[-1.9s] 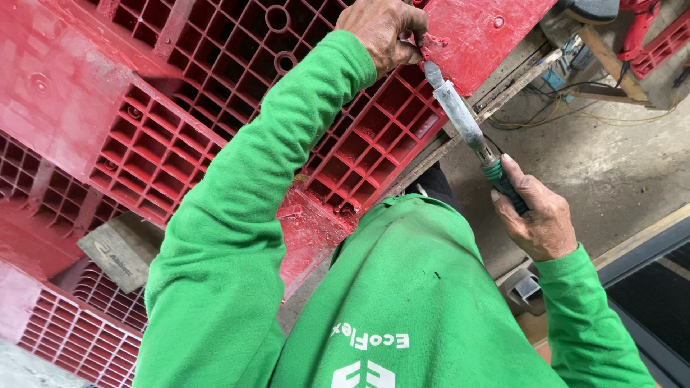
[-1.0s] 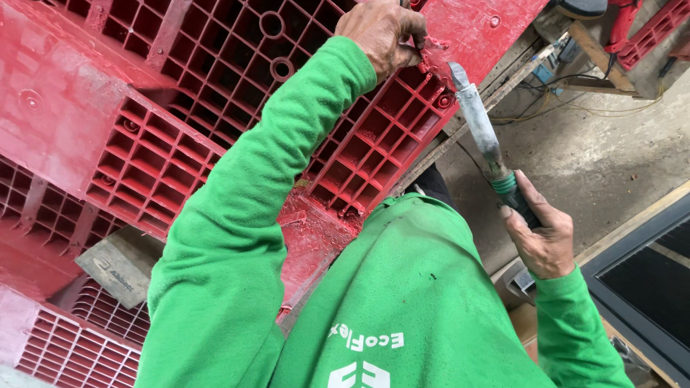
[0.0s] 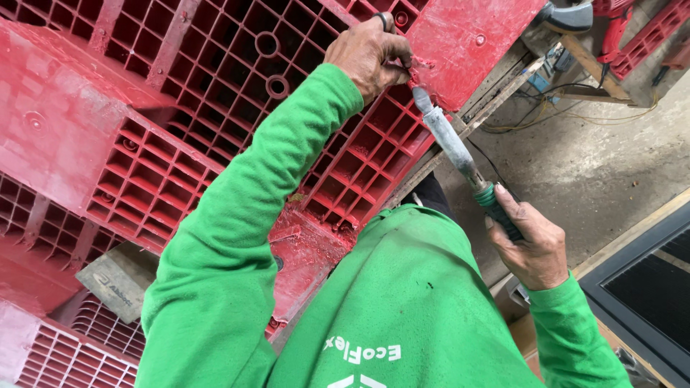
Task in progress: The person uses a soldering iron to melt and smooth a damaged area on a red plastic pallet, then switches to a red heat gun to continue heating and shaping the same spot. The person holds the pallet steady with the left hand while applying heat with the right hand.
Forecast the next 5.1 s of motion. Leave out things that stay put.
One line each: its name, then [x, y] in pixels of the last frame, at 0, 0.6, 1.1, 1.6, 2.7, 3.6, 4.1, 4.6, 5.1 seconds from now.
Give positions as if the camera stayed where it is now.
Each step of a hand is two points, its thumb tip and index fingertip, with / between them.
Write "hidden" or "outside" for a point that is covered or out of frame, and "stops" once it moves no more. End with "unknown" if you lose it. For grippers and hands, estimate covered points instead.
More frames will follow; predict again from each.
soldering iron with green and black handle: [478, 183] [475, 184] [474, 180] [475, 184] [479, 186] [518, 185] [522, 178] [523, 187] [512, 185]
left hand: [405, 81]/[408, 62] [405, 79]/[416, 62] [409, 84]/[414, 69] [410, 82]/[412, 72] [413, 80]/[417, 71] [419, 81]/[408, 73] [433, 85]/[415, 55] [434, 81]/[431, 63] [439, 84]/[431, 73]
right hand: [492, 221]/[499, 186] [489, 223]/[496, 189] [486, 218]/[493, 183] [486, 222]/[494, 188] [490, 222]/[501, 190] [520, 241]/[518, 199] [526, 231]/[535, 188] [525, 235]/[534, 193] [517, 232]/[531, 188]

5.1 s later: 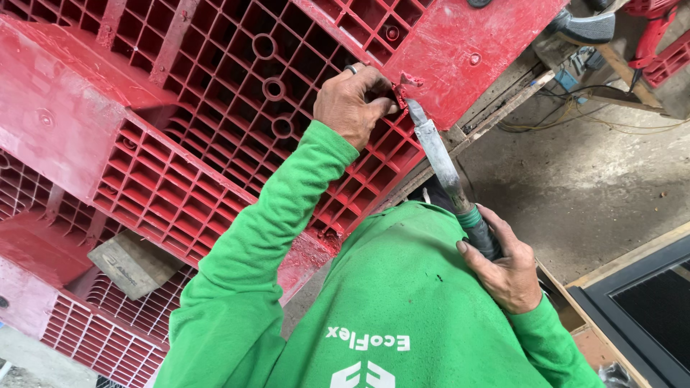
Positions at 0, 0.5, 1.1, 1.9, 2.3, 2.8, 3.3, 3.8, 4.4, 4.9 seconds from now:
soldering iron with green and black handle: [461, 204] [461, 198] [465, 194] [469, 184] [469, 180] [469, 184] [469, 189] [466, 188] stops
left hand: [394, 103]/[387, 92] [394, 105]/[386, 89] [393, 107]/[390, 93] [388, 106]/[387, 91] [384, 106]/[382, 89] [385, 106]/[382, 93] [385, 108]/[381, 93] [385, 108]/[382, 95] [383, 110]/[390, 69] [380, 101]/[396, 80]
right hand: [460, 248]/[479, 208] [462, 238]/[484, 198] [471, 230]/[491, 194] [477, 220]/[486, 184] [479, 217]/[485, 179] [480, 220]/[485, 181] [480, 224]/[488, 189] [477, 222]/[483, 188] stops

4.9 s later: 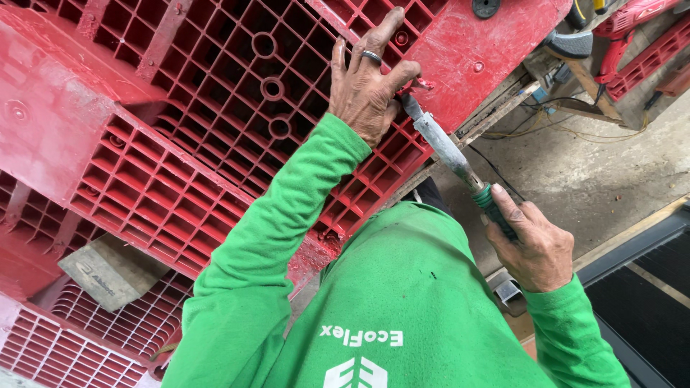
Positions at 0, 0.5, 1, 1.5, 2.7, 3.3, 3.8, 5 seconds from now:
soldering iron with green and black handle: [478, 185] [492, 216] [482, 211] [473, 210] [462, 208] [465, 203] [468, 206] [477, 210]
left hand: [393, 100]/[413, 79] [395, 104]/[410, 79] [387, 107]/[371, 77] [396, 121]/[374, 114] [390, 126]/[371, 120] stops
right hand: [487, 222]/[496, 186] [489, 268]/[493, 232] [490, 259]/[488, 230] [494, 257]/[495, 213] [483, 253]/[484, 209] [479, 245]/[480, 198] [489, 251]/[488, 205] [495, 250]/[494, 208]

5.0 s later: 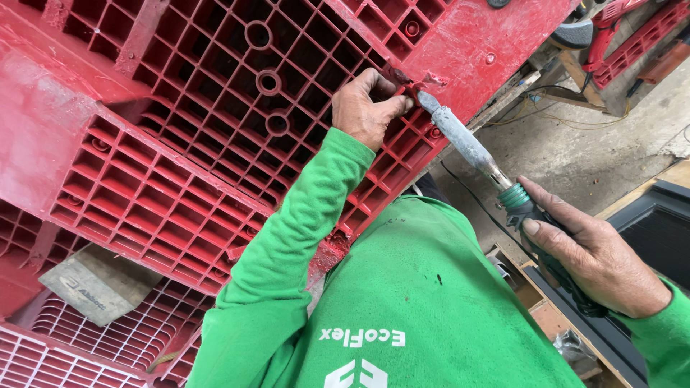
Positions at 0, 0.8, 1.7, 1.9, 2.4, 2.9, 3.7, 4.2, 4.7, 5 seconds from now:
soldering iron with green and black handle: [506, 186] [497, 198] [505, 192] [506, 192] [503, 193] [506, 192] [498, 199] [491, 195] stops
left hand: [409, 102]/[391, 97] [417, 60]/[416, 45] [440, 82]/[451, 70] [440, 82]/[448, 67] [429, 79]/[433, 67] [429, 81]/[429, 73] stops
right hand: [528, 228]/[523, 185] [549, 223]/[497, 221] [573, 238]/[492, 209] [570, 238]/[490, 207] [567, 236]/[488, 208] [565, 233]/[488, 206] [558, 243]/[482, 213] [547, 238]/[473, 208] stops

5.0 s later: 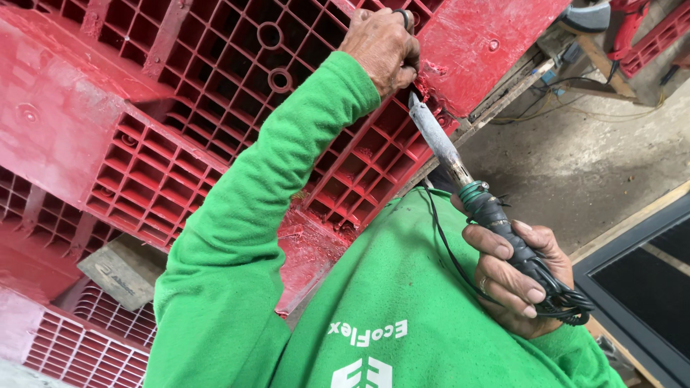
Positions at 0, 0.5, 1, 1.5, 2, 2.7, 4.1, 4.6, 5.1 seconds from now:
soldering iron with green and black handle: [467, 184] [469, 184] [471, 186] [472, 188] [474, 188] [471, 188] [448, 188] [440, 177] [436, 182]
right hand: [524, 223]/[452, 200] [521, 221]/[481, 224] [531, 224]/[464, 208] [530, 225]/[461, 201] [531, 222]/[463, 205] [532, 230]/[467, 214] [469, 256]/[469, 189] [483, 251]/[450, 221] [430, 267]/[433, 235]

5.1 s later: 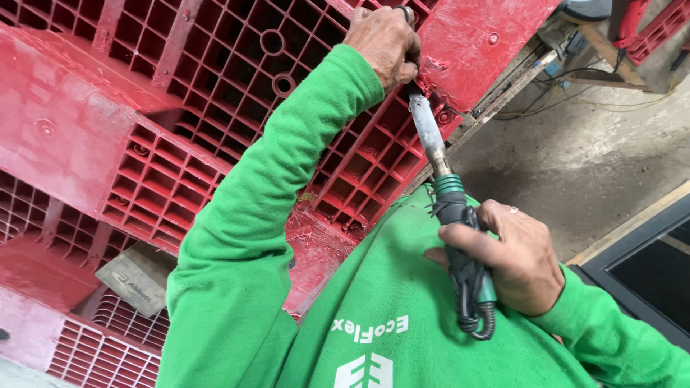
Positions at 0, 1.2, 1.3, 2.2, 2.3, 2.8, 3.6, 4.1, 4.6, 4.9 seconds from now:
soldering iron with green and black handle: [444, 177] [424, 179] [429, 175] [429, 176] [429, 176] [429, 175] [431, 166] [447, 160] [433, 177] [420, 182]
right hand: [440, 262]/[442, 230] [399, 246]/[414, 226] [406, 239]/[422, 216] [406, 242]/[423, 227] [405, 242]/[422, 227] [406, 240]/[422, 223] [410, 223]/[425, 209] [444, 222]/[461, 206] [422, 233]/[431, 229] [401, 259]/[413, 245]

